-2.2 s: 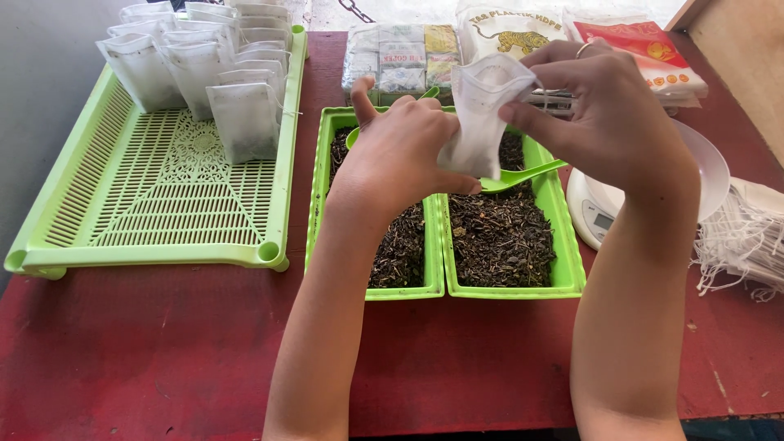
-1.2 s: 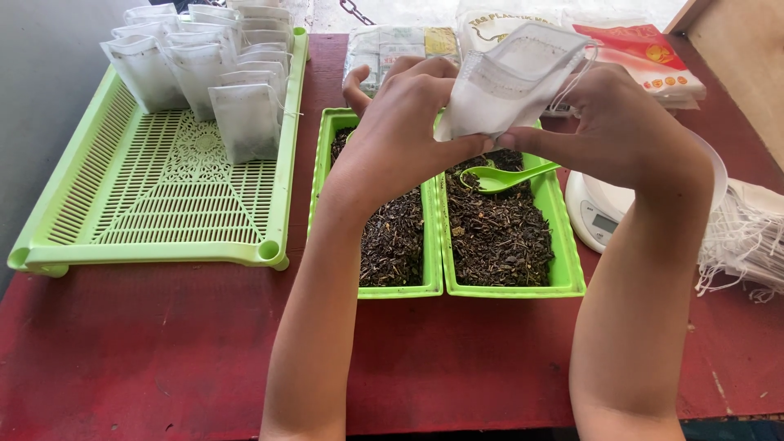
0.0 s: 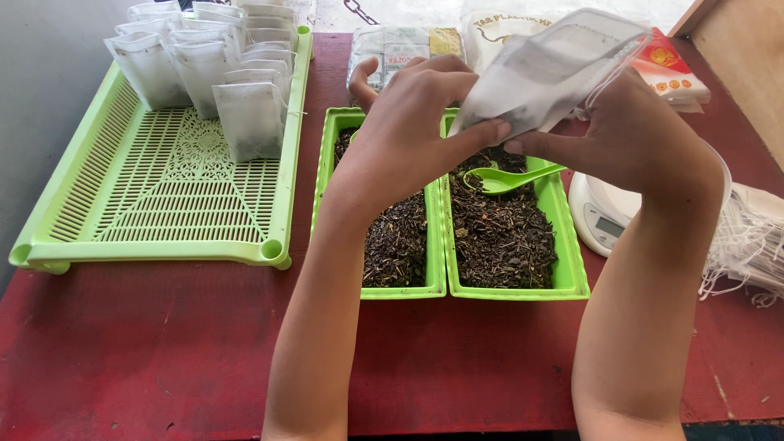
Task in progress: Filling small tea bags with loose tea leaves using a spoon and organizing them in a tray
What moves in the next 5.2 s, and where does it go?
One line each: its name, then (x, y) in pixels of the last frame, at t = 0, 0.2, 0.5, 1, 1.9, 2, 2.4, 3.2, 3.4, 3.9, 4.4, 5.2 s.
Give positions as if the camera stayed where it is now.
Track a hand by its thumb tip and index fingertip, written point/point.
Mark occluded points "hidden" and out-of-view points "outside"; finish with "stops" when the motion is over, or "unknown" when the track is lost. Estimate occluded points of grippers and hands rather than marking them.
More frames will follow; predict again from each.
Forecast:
white drawstring tea bag: (545, 76) (550, 73) (543, 60) (543, 66) (527, 94) (525, 98) (518, 120) (508, 148) (497, 159) (493, 152) (497, 141) (483, 139)
left hand: (508, 125)/(479, 133) (509, 138)/(473, 139) (488, 118)/(457, 139) (492, 127)/(478, 143) (517, 142)/(477, 129) (525, 119)/(477, 112) (503, 103)/(479, 107) (496, 105)/(496, 113) (499, 106)/(498, 115) (508, 115)/(499, 88) (514, 118)/(507, 117) (471, 105)/(468, 117)
right hand: (515, 150)/(517, 119) (520, 140)/(521, 112) (527, 131)/(556, 137) (524, 137)/(542, 128) (535, 102)/(550, 79) (534, 104)/(549, 104) (531, 106)/(528, 95) (572, 103)/(515, 92) (530, 131)/(511, 105) (512, 125)/(515, 108) (511, 118)/(525, 105) (509, 143)/(503, 110)

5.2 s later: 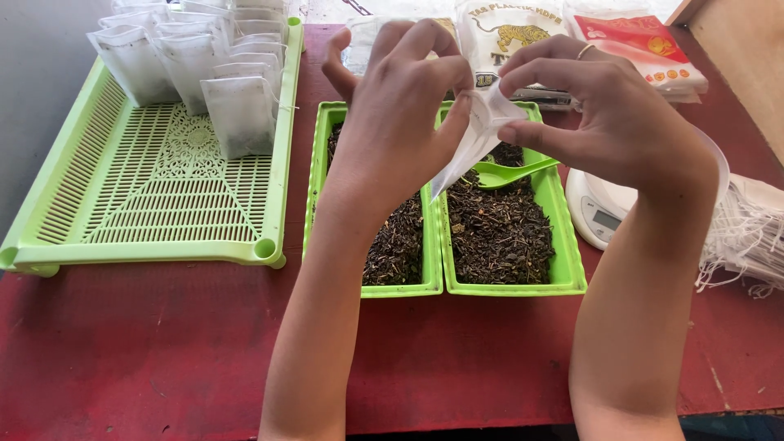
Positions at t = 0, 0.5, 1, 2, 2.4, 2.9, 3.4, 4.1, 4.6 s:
white drawstring tea bag: (478, 132) (472, 140) (478, 149) (486, 129) (495, 126) (467, 124) (463, 153) stops
green plastic spoon: (519, 173) (519, 173) (519, 173) (519, 173) (519, 173) (519, 173) (516, 173) (516, 146) (518, 155)
left hand: (466, 97)/(462, 109) (509, 121)/(481, 108) (487, 121)/(472, 122) (504, 168)/(475, 159) (503, 180)/(466, 174) (449, 177)/(419, 169) (433, 204)/(410, 177) stops
right hand: (505, 136)/(499, 102) (504, 119)/(504, 111) (506, 125)/(509, 111) (515, 93)/(518, 79) (524, 83)/(533, 71) (546, 140)/(537, 110) (558, 159)/(562, 163) (541, 118)/(542, 113) (548, 124)/(542, 122)

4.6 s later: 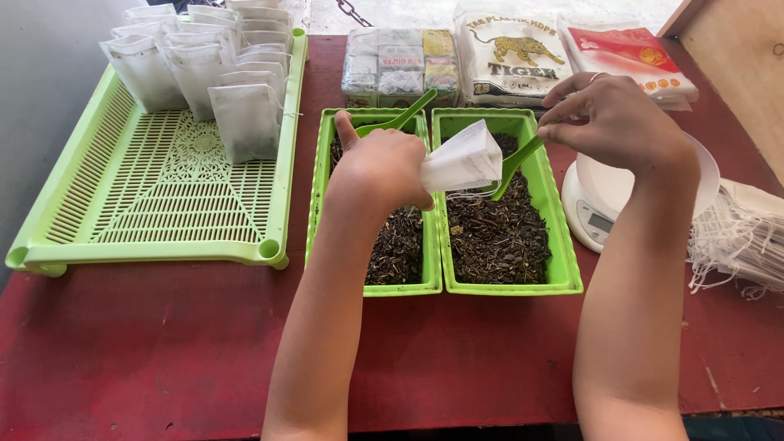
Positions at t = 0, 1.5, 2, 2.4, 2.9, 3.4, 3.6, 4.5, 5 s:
green plastic spoon: (513, 160) (520, 91) (550, 52) (542, 91) (523, 158) (524, 163) (534, 156) (501, 158) (520, 143)
left hand: (429, 206)/(410, 178) (456, 201)/(424, 191) (440, 190)/(416, 185) (427, 189)/(408, 192) (430, 192)/(408, 193) (433, 193)/(408, 193) (432, 193)/(408, 191) (431, 195)/(408, 193) (420, 200)/(411, 188)
right hand: (543, 131)/(537, 130) (573, 42)/(572, 45) (627, 14)/(622, 20) (592, 52)/(592, 44) (549, 121)/(548, 126) (561, 126)/(554, 127) (577, 114)/(570, 115) (525, 133)/(520, 132) (554, 104)/(550, 101)

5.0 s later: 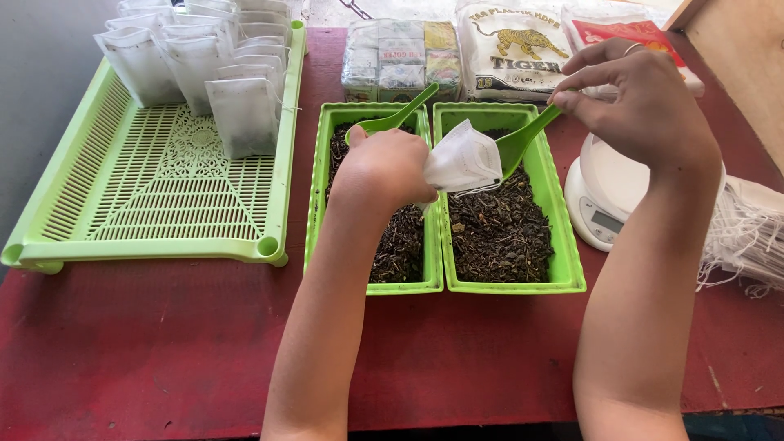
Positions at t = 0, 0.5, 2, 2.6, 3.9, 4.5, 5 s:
white drawstring tea bag: (462, 159) (463, 160) (453, 154) (453, 153) (501, 87) (522, 69) (516, 77)
green plastic spoon: (523, 137) (533, 132) (536, 118) (515, 172) (518, 178) stops
left hand: (420, 196)/(411, 184) (422, 195)/(412, 182) (437, 187)/(411, 185) (437, 188)/(410, 186) (494, 142)/(464, 129) (496, 146)/(450, 142) (511, 152)/(485, 143)
right hand: (558, 97)/(554, 94) (578, 86)/(571, 80) (587, 75)/(586, 61) (548, 133)/(579, 158) (529, 87)/(526, 70) (520, 96)/(518, 83) (506, 113)/(518, 92)

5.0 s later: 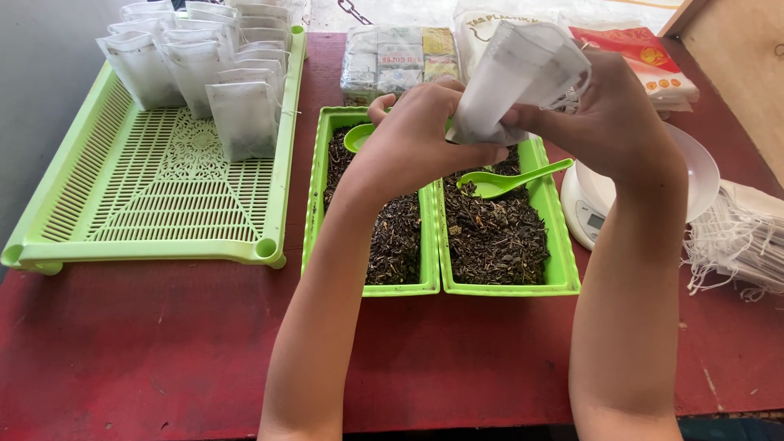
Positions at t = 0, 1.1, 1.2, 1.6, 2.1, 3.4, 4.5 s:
white drawstring tea bag: (512, 81) (508, 73) (510, 75) (501, 92) (491, 91) (476, 70) (609, 72)
left hand: (507, 155)/(482, 146) (490, 135)/(465, 147) (491, 135)/(463, 148) (483, 119)/(469, 128) (467, 94)/(456, 114) (439, 64)/(437, 76) (563, 61)/(560, 74)
right hand: (503, 116)/(514, 96) (500, 112)/(507, 99) (501, 113)/(508, 96) (502, 113)/(496, 99) (505, 102)/(506, 97) (503, 73)/(518, 67) (635, 81)/(638, 83)

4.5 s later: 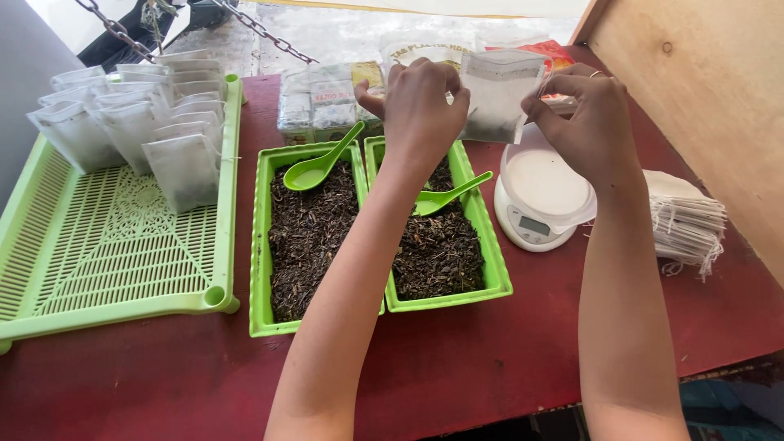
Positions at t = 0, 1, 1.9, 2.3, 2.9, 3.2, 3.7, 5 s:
white drawstring tea bag: (500, 97) (570, 119) (568, 127) (563, 126) (562, 127) (562, 127) (567, 128) (449, 83)
left hand: (460, 91)/(460, 102) (533, 109)/(532, 116) (535, 123)/(534, 118) (531, 117)/(528, 113) (540, 122)/(520, 108) (550, 127)/(532, 105) (539, 121)/(532, 111) (408, 79)/(411, 78)
right hand: (524, 101)/(528, 102) (590, 128)/(595, 124) (581, 140)/(588, 130) (596, 141)/(594, 128) (593, 140)/(592, 124) (585, 142)/(589, 124) (589, 133)/(592, 126) (482, 74)/(485, 73)

